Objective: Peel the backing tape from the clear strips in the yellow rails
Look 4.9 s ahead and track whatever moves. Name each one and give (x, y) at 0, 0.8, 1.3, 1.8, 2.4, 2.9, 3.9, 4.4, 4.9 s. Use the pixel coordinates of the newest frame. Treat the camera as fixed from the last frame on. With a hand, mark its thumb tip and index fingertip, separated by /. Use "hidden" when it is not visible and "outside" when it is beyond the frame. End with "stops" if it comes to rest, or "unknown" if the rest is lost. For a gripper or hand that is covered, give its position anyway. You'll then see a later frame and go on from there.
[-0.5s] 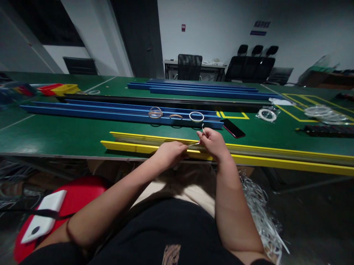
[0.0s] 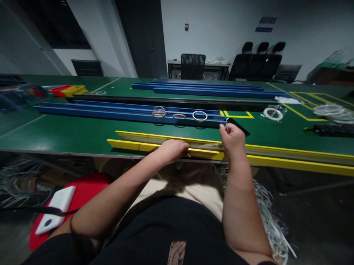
long yellow rail: (254, 157) (226, 152) (233, 154) (221, 151) (210, 150) (205, 149) (190, 146) (187, 146) (180, 147)
white backing tape strip: (226, 124) (201, 145) (197, 140) (206, 138) (195, 135) (191, 143) (222, 138) (201, 141) (222, 138)
left hand: (189, 155)/(183, 153) (166, 152)/(166, 146) (184, 153)/(177, 151) (166, 151)/(165, 145) (154, 148)/(152, 144) (172, 152)/(164, 147) (141, 145)/(140, 139) (172, 153)/(171, 145) (174, 152)/(169, 147)
right hand: (220, 125)/(226, 136) (203, 148)/(202, 152) (195, 141)/(201, 147) (207, 136)/(205, 138) (190, 139)/(197, 139) (191, 146)/(191, 145) (227, 124)/(232, 130) (199, 149)/(197, 136) (219, 136)/(230, 141)

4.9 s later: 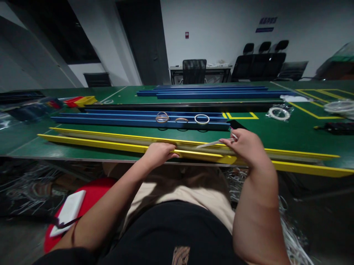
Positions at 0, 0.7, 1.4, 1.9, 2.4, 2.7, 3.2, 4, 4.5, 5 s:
long yellow rail: (183, 150) (162, 150) (156, 148) (124, 143) (122, 141) (121, 141) (109, 141) (86, 140) (90, 140) (66, 137)
white backing tape strip: (224, 141) (207, 142) (201, 145) (231, 136) (202, 147) (202, 144) (225, 137) (199, 144) (198, 148) (226, 141)
left hand: (177, 156)/(172, 151) (157, 153)/(156, 148) (182, 157)/(176, 152) (158, 151)/(156, 145) (165, 153)/(165, 146) (180, 155)/(178, 148) (180, 153)/(178, 148) (166, 156)/(165, 149) (178, 156)/(174, 152) (160, 153)/(158, 147)
right hand: (221, 138)/(232, 143) (200, 146)/(203, 143) (202, 146)/(205, 150) (233, 127)/(238, 134) (202, 154)/(203, 154) (206, 147)/(202, 149) (228, 136)/(233, 141) (195, 149)/(194, 141) (201, 151)/(201, 155) (233, 138)/(233, 143)

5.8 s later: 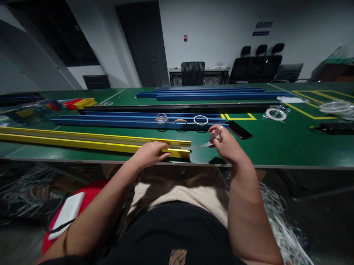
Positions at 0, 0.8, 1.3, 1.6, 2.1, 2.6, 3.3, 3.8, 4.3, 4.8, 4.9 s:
long yellow rail: (54, 138) (61, 139) (57, 139) (56, 138) (60, 139) (60, 139) (60, 139) (60, 139) (61, 139) (49, 135) (56, 135)
white backing tape strip: (213, 141) (202, 151) (229, 134) (211, 135) (191, 142) (189, 141) (184, 147) (228, 129) hidden hidden hidden
left hand: (170, 154)/(169, 149) (178, 154)/(173, 151) (178, 154)/(173, 151) (179, 154)/(175, 151) (181, 144)/(183, 133) (190, 154)/(188, 139) (181, 145)/(183, 146) (175, 146)/(173, 139) (166, 153)/(164, 139) (166, 154)/(167, 137) (164, 155)/(166, 137)
right hand: (214, 140)/(209, 134) (200, 156)/(204, 160) (235, 132)/(231, 136) (209, 136)/(209, 132) (195, 147)/(190, 137) (189, 145)/(193, 140) (189, 150)/(183, 137) (231, 133)/(226, 118) (214, 138)/(209, 126) (178, 157)/(178, 142) (185, 158)/(184, 144)

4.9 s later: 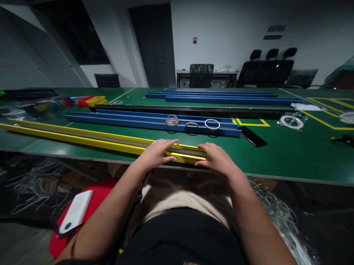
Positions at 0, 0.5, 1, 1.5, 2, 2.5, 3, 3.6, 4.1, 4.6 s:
long yellow rail: (80, 137) (136, 144) (188, 151) (245, 157) (280, 161) (310, 162) (298, 160) stops
white tape roll: (212, 124) (212, 124) (212, 124) (212, 124) (212, 124) (212, 124) (209, 126) (197, 136) (193, 137) (197, 139)
left hand: (175, 159)/(178, 140) (185, 152)/(181, 141) (163, 152)/(162, 137) (208, 157)/(198, 145) (179, 155)/(177, 138) (194, 157)/(190, 143) (190, 139)/(191, 132) (188, 141)/(186, 139) (184, 141)/(181, 136) (158, 132)/(157, 133)
right hand: (197, 164)/(197, 148) (222, 152)/(223, 144) (263, 146)/(263, 151) (216, 144)/(218, 148) (262, 146)/(262, 150) (227, 130)/(222, 123) (208, 133)/(210, 134) (191, 146)/(193, 147) (187, 144)/(189, 146) (190, 136)/(188, 133)

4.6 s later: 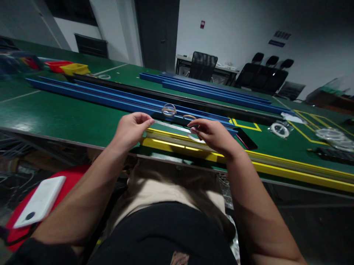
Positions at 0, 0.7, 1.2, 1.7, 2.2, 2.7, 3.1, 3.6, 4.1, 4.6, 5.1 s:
long yellow rail: (294, 169) (294, 169) (289, 169) (294, 172) (293, 173) (294, 171) (250, 163) (225, 157) (216, 156) (187, 150) (162, 144)
white tape roll: (197, 135) hidden hidden hidden (227, 148) (229, 149) (232, 150) (238, 152) (244, 155) (250, 157) hidden
left hand: (155, 121)/(153, 122) (150, 136)/(144, 137) (148, 137)/(145, 135) (167, 140)/(167, 139) (169, 140)/(168, 139) (194, 146)/(194, 145) (160, 141)/(156, 140) (160, 140)/(157, 140) (203, 150)/(200, 148) (181, 145)/(176, 143) (161, 140)/(157, 139)
right hand: (191, 131)/(188, 128) (183, 142)/(187, 136) (184, 144)/(185, 138) (183, 145)/(184, 138) (212, 145)/(216, 142) (216, 151)/(219, 146) (219, 144)/(219, 144) (213, 153)/(220, 147) unknown

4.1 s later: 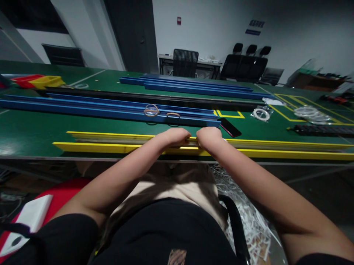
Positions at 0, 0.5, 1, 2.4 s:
long yellow rail: (202, 148) (170, 146) (146, 145) (104, 142)
left hand: (188, 144)/(186, 143) (166, 143)/(161, 142) (145, 141)/(141, 140) (143, 141)/(138, 141)

